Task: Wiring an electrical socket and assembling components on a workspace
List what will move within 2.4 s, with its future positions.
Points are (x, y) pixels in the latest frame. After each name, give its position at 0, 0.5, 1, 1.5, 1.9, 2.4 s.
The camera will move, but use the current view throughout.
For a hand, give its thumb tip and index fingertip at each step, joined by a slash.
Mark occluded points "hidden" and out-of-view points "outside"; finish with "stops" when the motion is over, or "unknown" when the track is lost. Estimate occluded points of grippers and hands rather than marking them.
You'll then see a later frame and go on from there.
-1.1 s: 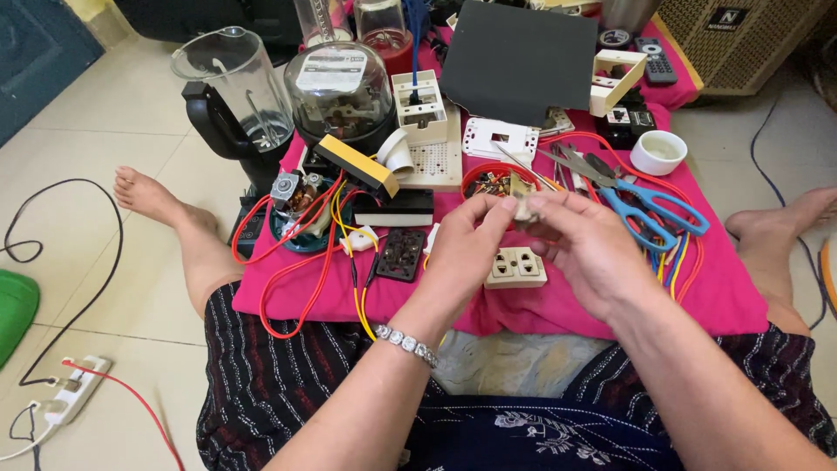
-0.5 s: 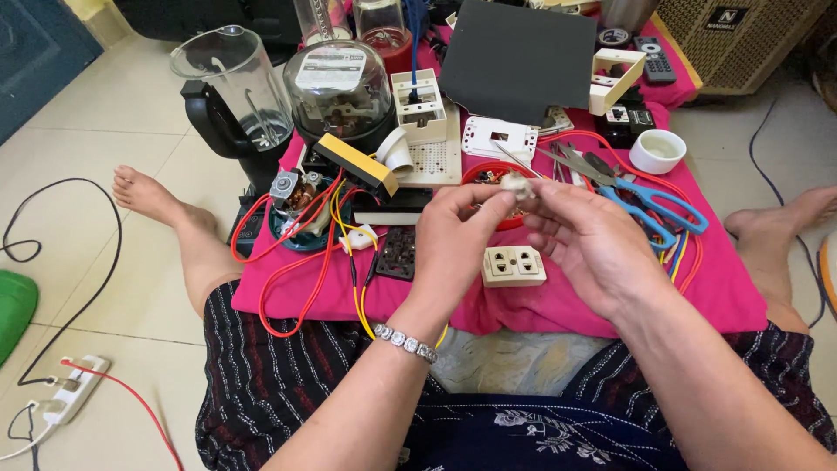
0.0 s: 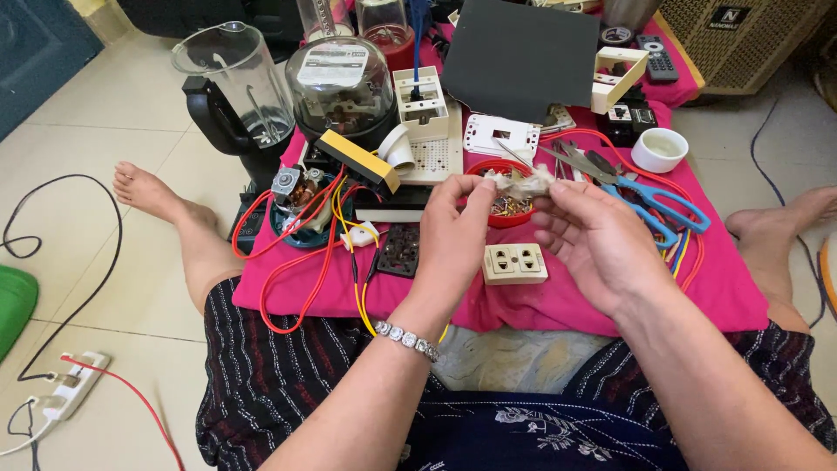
small crumpled off-white cloth: (522, 184) (524, 193) (526, 196) (527, 212) (533, 218) (518, 210)
left hand: (490, 182)/(491, 190) (505, 197)/(496, 183) (513, 205)/(507, 192) (518, 204)/(514, 196) (523, 211)/(523, 200) (486, 197)/(495, 201)
right hand: (553, 187)/(549, 187) (552, 191)/(546, 189) (527, 199)/(528, 204) (518, 210)/(522, 212) (526, 215)/(521, 213) (536, 216)/(533, 219)

